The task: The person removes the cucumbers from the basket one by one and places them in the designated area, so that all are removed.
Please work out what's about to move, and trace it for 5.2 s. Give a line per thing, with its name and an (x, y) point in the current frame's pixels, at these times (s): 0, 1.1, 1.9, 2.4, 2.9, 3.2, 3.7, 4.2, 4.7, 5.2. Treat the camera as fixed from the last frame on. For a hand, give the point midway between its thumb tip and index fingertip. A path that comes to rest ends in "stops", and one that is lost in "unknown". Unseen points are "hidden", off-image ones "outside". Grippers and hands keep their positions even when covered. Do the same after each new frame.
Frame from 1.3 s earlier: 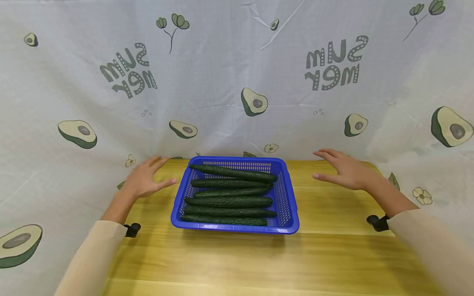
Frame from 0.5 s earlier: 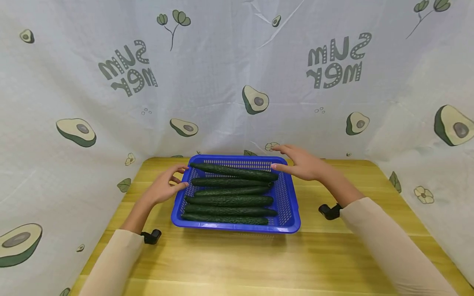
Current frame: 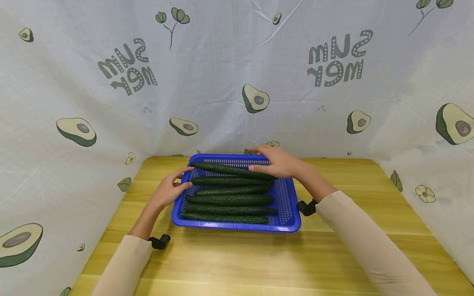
dark green cucumber: (234, 171) (233, 171) (233, 168) (239, 160) (263, 159) (278, 160) (306, 162) (332, 167) (346, 175) (340, 182)
right hand: (258, 159) (243, 174) (242, 168) (249, 160) (272, 159) (288, 159) (315, 162) (342, 167) (357, 175) (346, 182)

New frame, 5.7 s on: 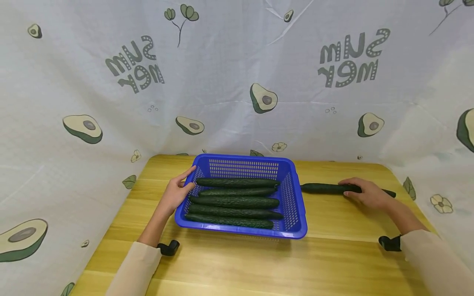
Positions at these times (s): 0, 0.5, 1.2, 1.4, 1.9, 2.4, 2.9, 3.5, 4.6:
right hand: (352, 189) (351, 188) (327, 169) (317, 165) (284, 160) (263, 161) (248, 169) (244, 180) (245, 184)

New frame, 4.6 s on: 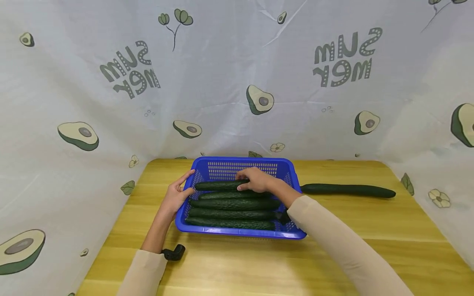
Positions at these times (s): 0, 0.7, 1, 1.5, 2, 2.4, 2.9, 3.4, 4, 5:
dark green cucumber: (237, 185) (240, 172) (247, 165) (275, 160) (310, 162) (332, 168) (357, 177) (356, 190) (352, 197) (348, 199)
right hand: (244, 185) (249, 173) (254, 167) (284, 161) (319, 163) (342, 169) (367, 177) (367, 191) (357, 198) (351, 190)

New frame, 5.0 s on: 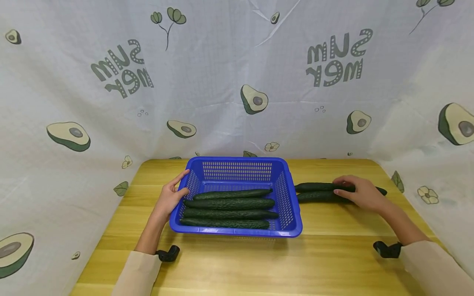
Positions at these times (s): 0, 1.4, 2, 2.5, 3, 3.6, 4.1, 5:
dark green cucumber: (233, 194) (233, 194) (233, 194) (233, 194) (233, 194) (232, 193) (234, 193) (237, 184)
right hand: (344, 188) (265, 160) (244, 166) (236, 175) (234, 184) (237, 192) (239, 195) (239, 187)

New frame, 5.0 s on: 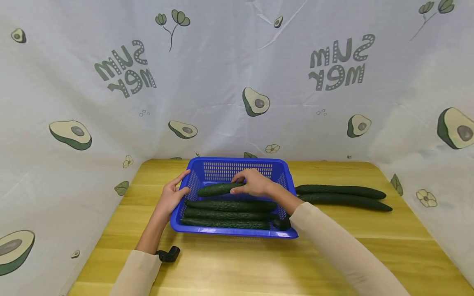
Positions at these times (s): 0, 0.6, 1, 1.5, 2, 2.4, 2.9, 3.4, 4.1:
dark green cucumber: (237, 187) (248, 175) (264, 173) (288, 176) (318, 177) (338, 183) (351, 192) (354, 205) (346, 211)
right hand: (239, 189) (251, 177) (267, 174) (292, 176) (321, 178) (340, 183) (356, 191) (356, 205) (348, 212)

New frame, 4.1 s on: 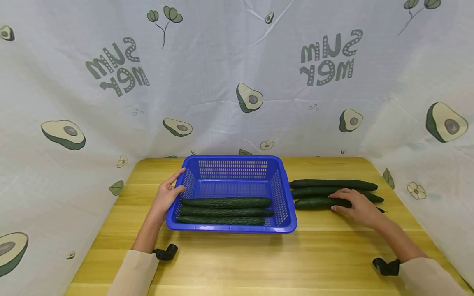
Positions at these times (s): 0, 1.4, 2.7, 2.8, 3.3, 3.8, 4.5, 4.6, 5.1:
dark green cucumber: (227, 202) (227, 202) (227, 202) (227, 202) (227, 202) (227, 203) (228, 192) (228, 191) (234, 182)
right hand: (341, 204) (280, 177) (228, 184) (228, 186) (229, 197) (234, 205) (235, 194) (237, 193) (242, 185)

